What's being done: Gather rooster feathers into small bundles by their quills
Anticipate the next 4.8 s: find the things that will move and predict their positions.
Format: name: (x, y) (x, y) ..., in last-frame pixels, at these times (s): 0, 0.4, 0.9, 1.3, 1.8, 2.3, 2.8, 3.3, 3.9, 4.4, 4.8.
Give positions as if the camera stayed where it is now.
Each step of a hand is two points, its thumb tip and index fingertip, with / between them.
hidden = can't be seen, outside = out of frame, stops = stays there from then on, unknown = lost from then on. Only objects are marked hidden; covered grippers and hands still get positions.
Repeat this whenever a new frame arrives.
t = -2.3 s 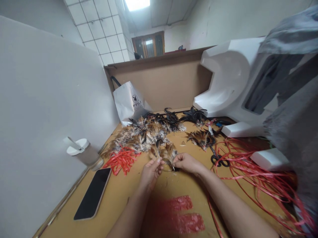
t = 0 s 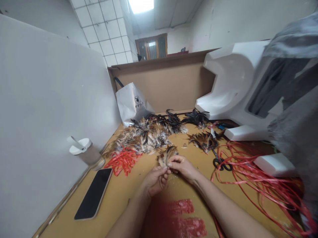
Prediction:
bundle of brown rooster feathers: (165, 159) (166, 160) (165, 160) (166, 160) (163, 158) (166, 157) (168, 159) (168, 158) (169, 158) (157, 153) (158, 153)
left hand: (167, 168)/(167, 168) (169, 168)/(169, 168) (168, 167)/(169, 169) (166, 168)/(167, 168) (166, 166)/(167, 168) (169, 167)/(171, 173) (172, 172)/(173, 178) (173, 173)/(173, 180) (173, 172)/(174, 175) (161, 161)/(161, 160) (162, 161)/(162, 160)
right hand: (169, 164)/(169, 165) (169, 165)/(168, 165) (168, 164)/(168, 164) (171, 165)/(171, 166) (169, 163)/(169, 162) (168, 162)/(170, 166) (166, 169)/(174, 172) (166, 169)/(172, 173) (167, 168)/(172, 171) (175, 160)/(176, 163) (175, 164)/(175, 167)

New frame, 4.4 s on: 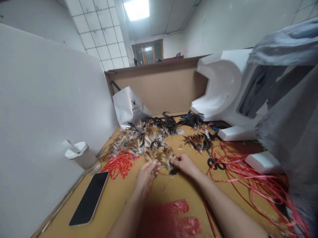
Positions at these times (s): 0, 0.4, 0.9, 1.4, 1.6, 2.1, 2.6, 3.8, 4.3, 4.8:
bundle of brown rooster feathers: (153, 155) (154, 155) (157, 157) (160, 160) (160, 160) (159, 158) (156, 157) (162, 159) (161, 159) (158, 156)
left hand: (157, 162)/(157, 161) (158, 163)/(158, 162) (159, 164)/(160, 163) (163, 167)/(165, 165) (163, 167)/(165, 166) (162, 166)/(162, 166) (160, 164)/(160, 164) (164, 167)/(166, 167) (165, 168)/(166, 167) (161, 165)/(162, 163)
right hand: (171, 161)/(172, 164) (171, 165)/(171, 168) (170, 163)/(171, 163) (165, 162)/(165, 163) (164, 162)/(165, 164) (168, 159)/(168, 161) (173, 157)/(175, 162) (168, 160)/(169, 161) (166, 162)/(168, 160) (169, 159)/(170, 161)

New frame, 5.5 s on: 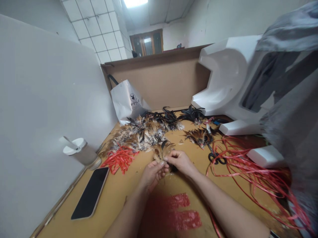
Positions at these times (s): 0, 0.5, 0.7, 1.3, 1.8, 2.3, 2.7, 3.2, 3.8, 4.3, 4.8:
bundle of brown rooster feathers: (162, 154) (163, 154) (162, 154) (155, 152) (156, 152) (160, 153) (161, 153) (162, 153) (162, 152) (163, 152) (153, 149)
left hand: (164, 163)/(165, 163) (166, 164)/(168, 169) (165, 163)/(166, 167) (159, 159)/(160, 158) (160, 160)/(161, 159) (163, 162)/(164, 163) (164, 162)/(164, 165) (163, 162)/(164, 164) (164, 162)/(165, 167) (166, 164)/(169, 169) (157, 158)/(158, 157)
right hand: (165, 158)/(167, 162) (164, 159)/(168, 163) (167, 157)/(168, 159) (176, 162)/(175, 164) (170, 156)/(171, 158) (164, 160)/(166, 160) (165, 157)/(167, 159) (165, 157)/(168, 160) (165, 159)/(167, 163) (165, 160)/(168, 166) (171, 159)/(172, 162)

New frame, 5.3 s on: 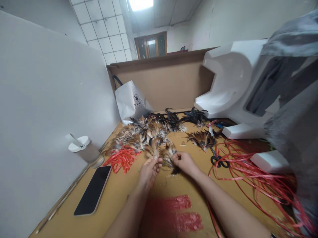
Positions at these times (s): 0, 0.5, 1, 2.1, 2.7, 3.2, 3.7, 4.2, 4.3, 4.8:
bundle of brown rooster feathers: (155, 151) (162, 153) (161, 152) (164, 153) (164, 153) (165, 153) (162, 150) (151, 150) (152, 150) (157, 151)
left hand: (158, 158)/(158, 157) (163, 162)/(165, 161) (164, 161)/(165, 161) (165, 162)/(167, 165) (166, 163)/(168, 167) (166, 163)/(169, 168) (164, 160)/(165, 164) (156, 157)/(156, 157) (156, 157)/(156, 157) (161, 159)/(162, 159)
right hand: (173, 160)/(173, 162) (169, 160)/(169, 159) (169, 159)/(168, 159) (166, 160)/(168, 163) (166, 159)/(168, 162) (167, 158)/(170, 162) (169, 156)/(170, 158) (170, 165)/(170, 165) (171, 164)/(171, 166) (171, 156)/(173, 158)

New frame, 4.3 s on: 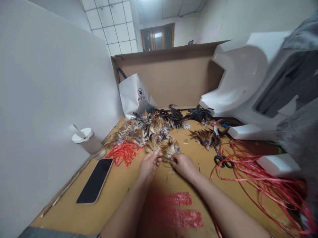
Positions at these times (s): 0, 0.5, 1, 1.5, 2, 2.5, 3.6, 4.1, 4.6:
bundle of brown rooster feathers: (155, 145) (160, 147) (164, 149) (165, 149) (167, 150) (168, 150) (161, 147) (166, 149) (166, 150)
left hand: (158, 153)/(159, 153) (163, 155)/(164, 156) (167, 158)/(168, 158) (167, 158)/(168, 158) (169, 160)/(170, 162) (171, 162)/(171, 167) (164, 156)/(164, 156) (169, 160)/(171, 158) (169, 160)/(170, 158)
right hand: (173, 161)/(173, 163) (174, 153)/(175, 155) (170, 155)/(173, 157) (171, 156)/(172, 159) (169, 157)/(172, 159) (170, 158)/(173, 160) (175, 156)/(176, 157) (170, 154)/(172, 156) (170, 153)/(172, 155)

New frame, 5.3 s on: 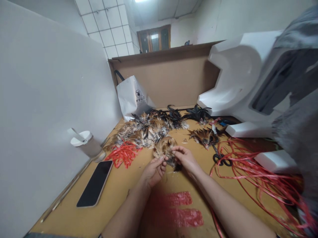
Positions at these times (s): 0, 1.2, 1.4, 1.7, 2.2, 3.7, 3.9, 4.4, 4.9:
bundle of brown rooster feathers: (162, 149) (166, 150) (162, 148) (156, 146) (156, 146) (161, 149) (163, 150) stops
left hand: (164, 158)/(164, 157) (168, 160)/(171, 164) (164, 157)/(165, 160) (160, 154)/(160, 155) (160, 154)/(160, 154) (164, 158)/(165, 156) (166, 159)/(168, 158) (167, 161)/(168, 161) (168, 159)/(168, 163)
right hand: (172, 151)/(172, 150) (168, 156)/(170, 158) (169, 155)/(170, 158) (170, 175)/(173, 176) (173, 157)/(175, 159) (171, 152)/(171, 155) (168, 153)/(169, 155) (168, 156)/(169, 158) (166, 156)/(169, 158)

